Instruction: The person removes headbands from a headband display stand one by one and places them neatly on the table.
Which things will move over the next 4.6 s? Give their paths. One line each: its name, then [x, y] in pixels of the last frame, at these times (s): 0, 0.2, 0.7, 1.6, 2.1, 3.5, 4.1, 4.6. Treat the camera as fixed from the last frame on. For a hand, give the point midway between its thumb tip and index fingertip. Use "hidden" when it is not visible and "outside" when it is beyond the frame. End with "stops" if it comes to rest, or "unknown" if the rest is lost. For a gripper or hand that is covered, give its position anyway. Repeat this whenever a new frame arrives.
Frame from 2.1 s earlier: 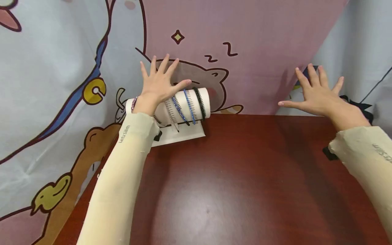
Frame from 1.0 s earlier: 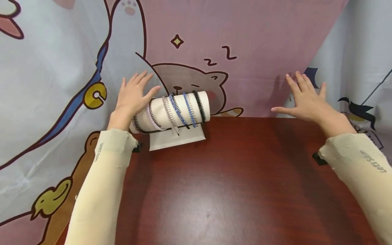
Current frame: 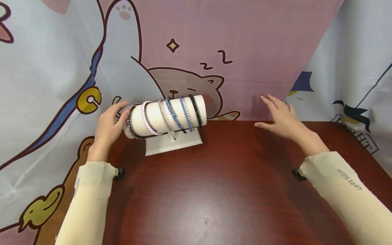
right hand: [263, 110] [259, 113] [247, 121] [223, 130] [213, 132] [208, 126] stops

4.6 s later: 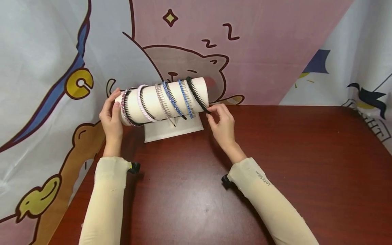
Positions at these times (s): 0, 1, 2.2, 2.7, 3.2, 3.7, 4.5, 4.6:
black toothed headband: [196, 95] [215, 73] [235, 61] [235, 69] [235, 75] [235, 80] [235, 85] [235, 87]
right hand: [212, 112] [230, 95] [248, 89] [252, 95] [253, 99] [254, 102] [254, 106] [254, 107]

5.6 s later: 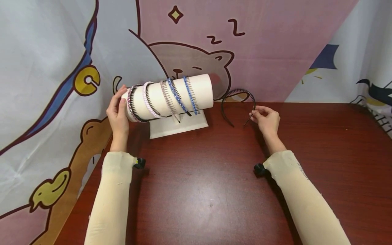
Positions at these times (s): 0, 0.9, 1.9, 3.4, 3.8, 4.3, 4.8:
black toothed headband: [238, 91] [236, 100] [235, 102] stops
right hand: [258, 109] [256, 113] [257, 114] [255, 110] [249, 111] [239, 113] [229, 117]

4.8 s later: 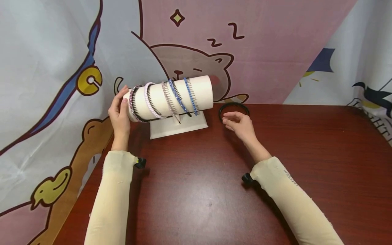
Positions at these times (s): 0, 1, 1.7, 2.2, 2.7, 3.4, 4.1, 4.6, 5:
light blue striped headband: [191, 95] [191, 95] [189, 97] [200, 92] [210, 87] [242, 64] [264, 74] [270, 84] [273, 90]
right hand: [228, 118] [204, 117] [198, 118] [207, 116] [214, 110] [247, 95] [285, 103] [291, 111] [294, 116]

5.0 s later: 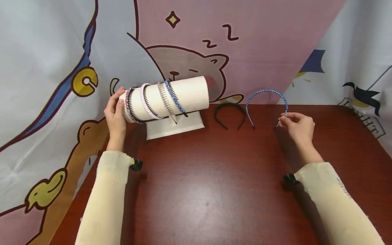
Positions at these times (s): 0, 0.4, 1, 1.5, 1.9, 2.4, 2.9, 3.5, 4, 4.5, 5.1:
light blue striped headband: [267, 91] [267, 92] [268, 93] [266, 96] [264, 97] [264, 101] stops

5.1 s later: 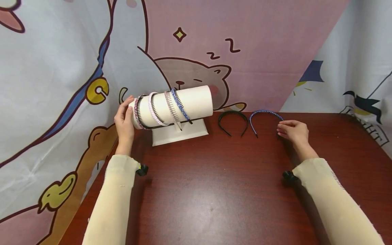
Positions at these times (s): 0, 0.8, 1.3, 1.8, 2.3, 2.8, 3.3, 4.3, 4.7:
dark blue rhinestone headband: [179, 104] [179, 104] [179, 104] [179, 104] [179, 104] [179, 104] [181, 105] [200, 97] [209, 92]
right hand: [284, 124] [264, 123] [244, 125] [218, 126] [199, 126] [193, 125] [193, 121] [208, 113] [217, 108]

